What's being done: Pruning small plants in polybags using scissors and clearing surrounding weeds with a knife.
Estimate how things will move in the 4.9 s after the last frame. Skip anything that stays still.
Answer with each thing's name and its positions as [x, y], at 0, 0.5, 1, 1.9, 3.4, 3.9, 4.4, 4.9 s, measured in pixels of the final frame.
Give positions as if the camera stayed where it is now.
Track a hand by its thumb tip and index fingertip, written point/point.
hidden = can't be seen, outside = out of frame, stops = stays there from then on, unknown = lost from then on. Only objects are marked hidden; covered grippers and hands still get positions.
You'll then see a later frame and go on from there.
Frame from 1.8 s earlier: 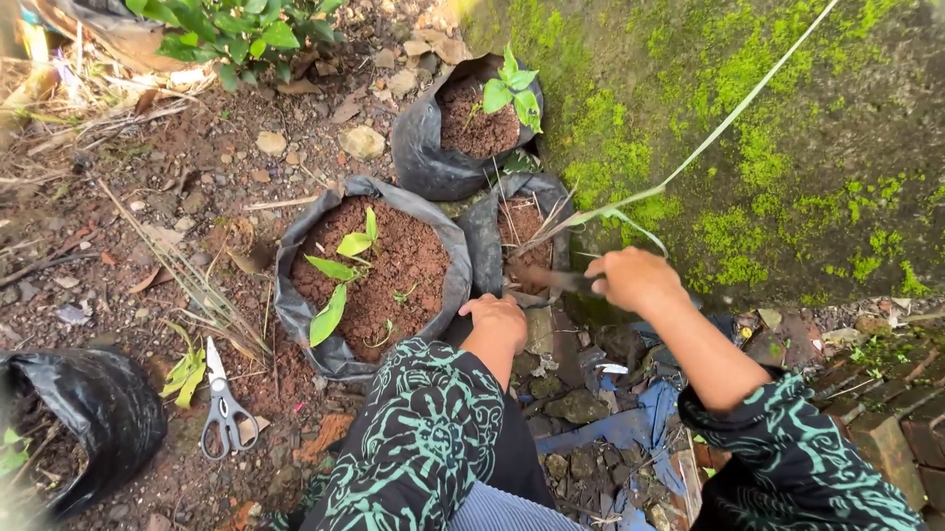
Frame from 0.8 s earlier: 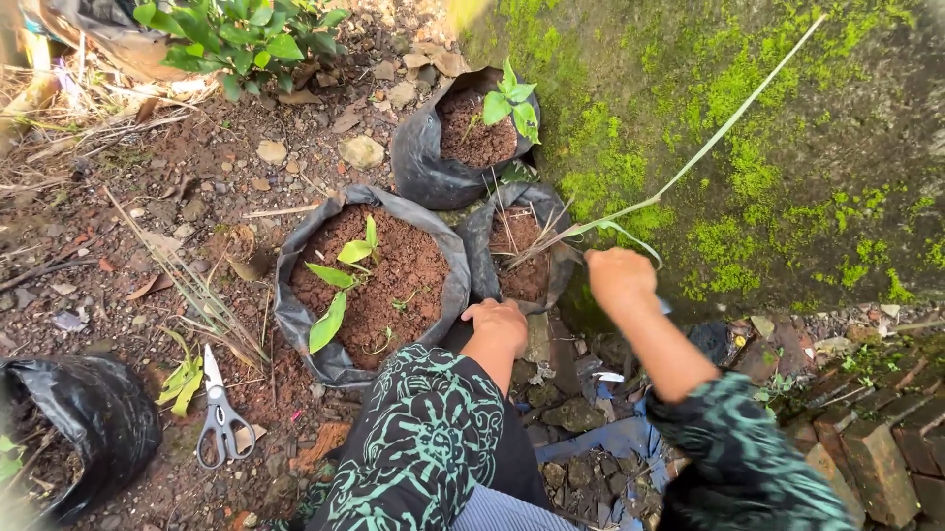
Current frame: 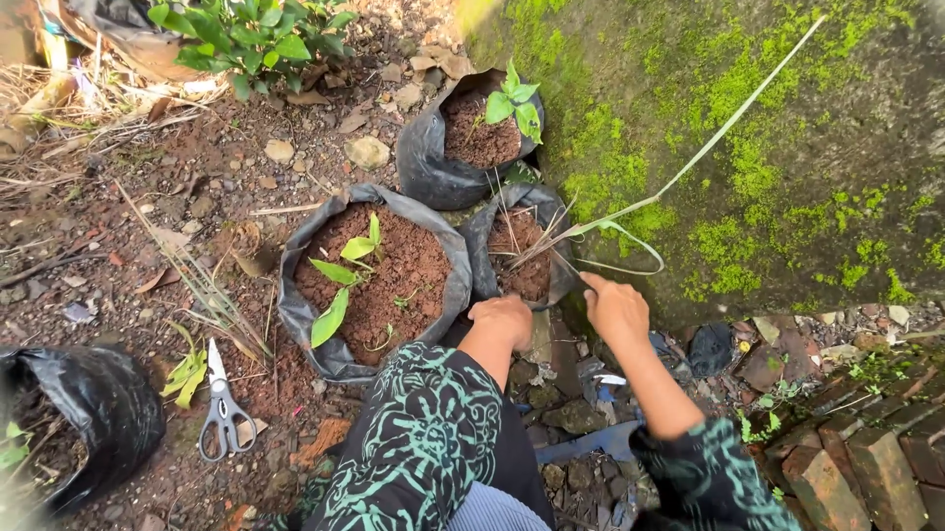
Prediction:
knife with black handle: [573, 270] [557, 326] [544, 327] [602, 396] [611, 420] [556, 371] [541, 357] [541, 357]
left hand: [519, 339]/[513, 320] [526, 293]/[513, 314] [496, 298]/[498, 307] [493, 295]/[513, 303] [501, 304]/[506, 298] [499, 264]/[478, 277] [516, 274]/[483, 311] [492, 283]/[476, 295]
right hand: [591, 296]/[582, 279] [576, 376]/[563, 344] [573, 381]/[552, 348] [642, 439]/[622, 404] [629, 433]/[612, 433] [556, 377]/[557, 380] [543, 271]/[537, 280] [539, 296]/[535, 290]

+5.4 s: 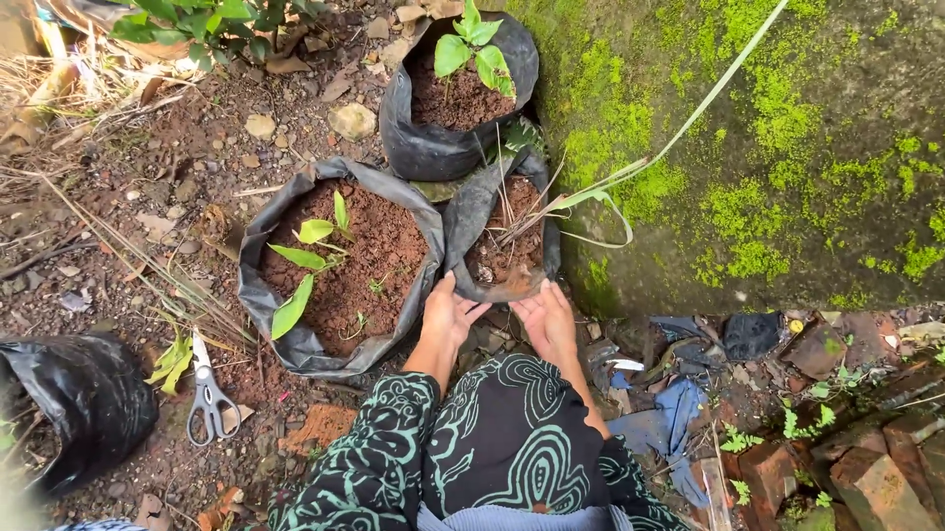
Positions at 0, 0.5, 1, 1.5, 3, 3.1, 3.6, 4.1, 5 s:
small black polybag with lemongrass: [503, 230] [501, 232] [508, 242] [507, 245] [498, 248] [498, 247] [482, 245] stops
left hand: [449, 271]/[461, 274] [445, 271]/[441, 268] [496, 293]/[471, 290] [459, 217]/[454, 216] [459, 206]/[455, 209] [458, 204]/[455, 209] [435, 176]/[432, 180] [318, 163]/[329, 172] [421, 145]/[405, 138]
right hand: [545, 280]/[544, 283] [552, 279]/[556, 263] [555, 249]/[578, 224] [543, 182]/[544, 180] [532, 204]/[550, 202] [534, 212]/[552, 207] [516, 267]/[510, 267] [454, 148]/[447, 135] [468, 140]/[471, 141]

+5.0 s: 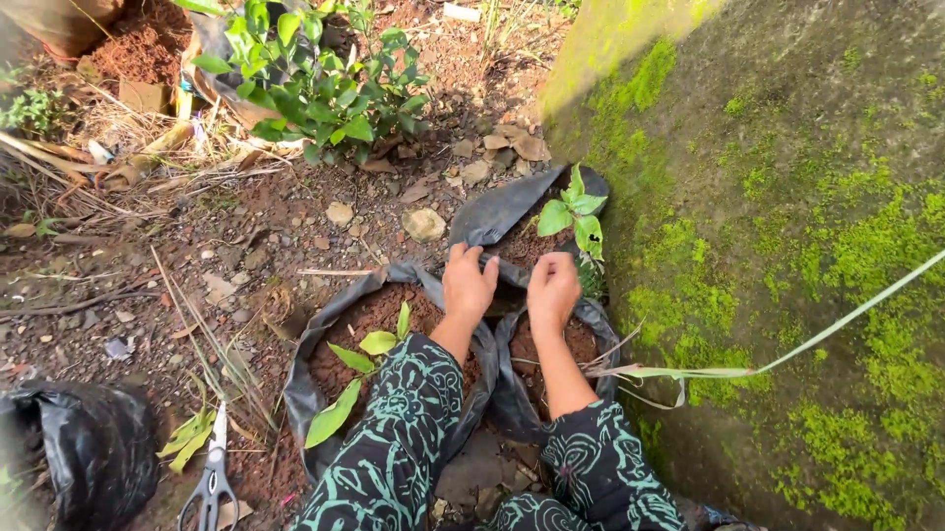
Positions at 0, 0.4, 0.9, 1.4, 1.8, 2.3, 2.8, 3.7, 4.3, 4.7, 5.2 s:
left hand: [495, 259]/[480, 248] [478, 255]/[472, 250] [475, 258]/[461, 253] [463, 243]/[467, 246] [468, 242]/[468, 237] [451, 233]/[447, 236] [450, 233]/[454, 230] [474, 245]/[468, 227] [493, 263]/[485, 229] [480, 223]/[470, 211] [474, 237]/[464, 224]
right hand: [538, 262]/[540, 262] [555, 257]/[582, 259] [579, 265]/[571, 271] [589, 235]/[597, 233] [591, 227]/[587, 236] [590, 216]/[584, 225] [548, 182]/[542, 196] [535, 179]/[531, 179] [527, 183]/[525, 170] [516, 190]/[511, 175] [504, 185]/[511, 182]

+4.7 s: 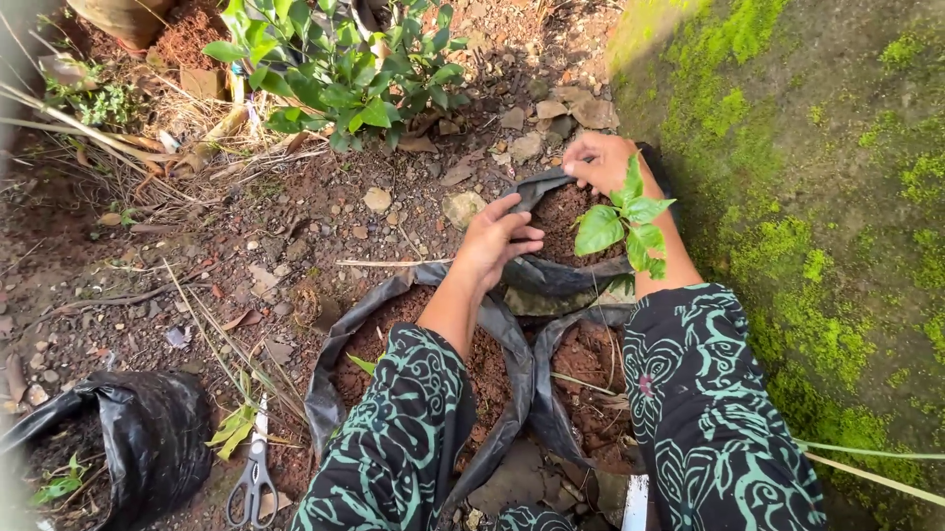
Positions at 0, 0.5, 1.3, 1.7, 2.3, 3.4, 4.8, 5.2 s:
left hand: [526, 215]/[517, 197] [521, 228]/[510, 212] [531, 250]/[523, 236] [529, 269]/[528, 246] [529, 248]/[534, 229] [559, 287]/[567, 267] [528, 264]/[534, 257] [522, 254]/[525, 252]
right hand: [570, 173]/[565, 154] [558, 165]/[567, 160] [632, 149]/[634, 135] [618, 166]/[618, 165] [606, 157]/[619, 154] [665, 203]/[660, 214] [601, 274]/[598, 260] [607, 268]/[610, 264]

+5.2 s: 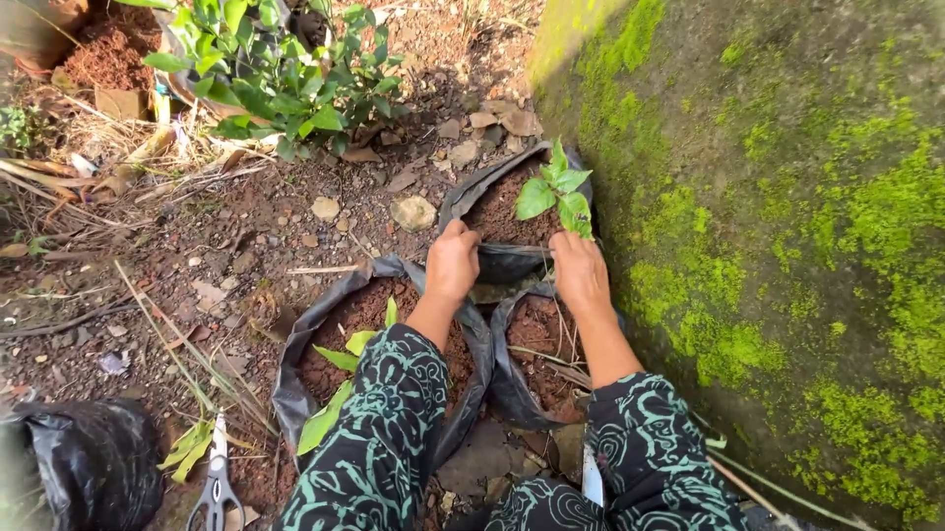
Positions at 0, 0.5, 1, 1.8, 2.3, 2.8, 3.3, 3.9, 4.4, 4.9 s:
left hand: [474, 248]/[476, 246] [477, 248]/[479, 247] [484, 267]/[485, 229] [298, 313]/[307, 302] [119, 365]/[141, 350] [148, 363]/[143, 355] [123, 350]/[136, 333] [154, 334]/[152, 332] [58, 360]/[48, 371] outside
right hand: [551, 253]/[552, 250] [537, 260]/[537, 255] [531, 270]/[528, 254] [393, 283]/[398, 274] [302, 314]/[323, 322] [284, 307]/[283, 310] [311, 273]/[326, 269] [343, 276]/[343, 272] [270, 302]/[279, 297] [168, 476]/[183, 470]

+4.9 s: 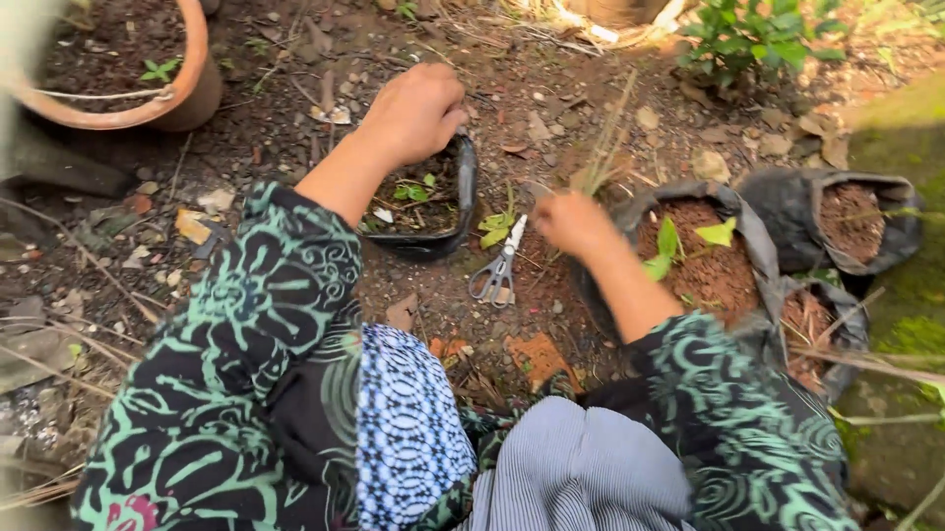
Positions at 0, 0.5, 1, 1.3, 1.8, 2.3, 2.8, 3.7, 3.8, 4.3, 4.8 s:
gray-handled scissors: [503, 261] [504, 259] [519, 210] [583, 121] [632, 105] [660, 115] [806, 140] [770, 153] [757, 160] [803, 183] [785, 190]
left hand: [463, 109]/[447, 114] [422, 134]/[407, 147] [490, 165]/[463, 174] [565, 149]/[547, 156] [608, 144]/[596, 138] [635, 141]/[628, 137] [621, 141]/[612, 142] [747, 110]/[724, 103] [755, 99]/[730, 89] [775, 83]/[749, 66] [730, 72]/[715, 66]
right hand: [544, 223]/[542, 226] [489, 291]/[514, 264] [515, 229]/[532, 216] [579, 160]/[587, 143] [640, 156]/[669, 140] [643, 154]/[679, 122] [822, 110]/[762, 151] [791, 137]/[733, 168] [770, 146]/[727, 175] [808, 174]/[768, 203] [786, 178]/[752, 208]

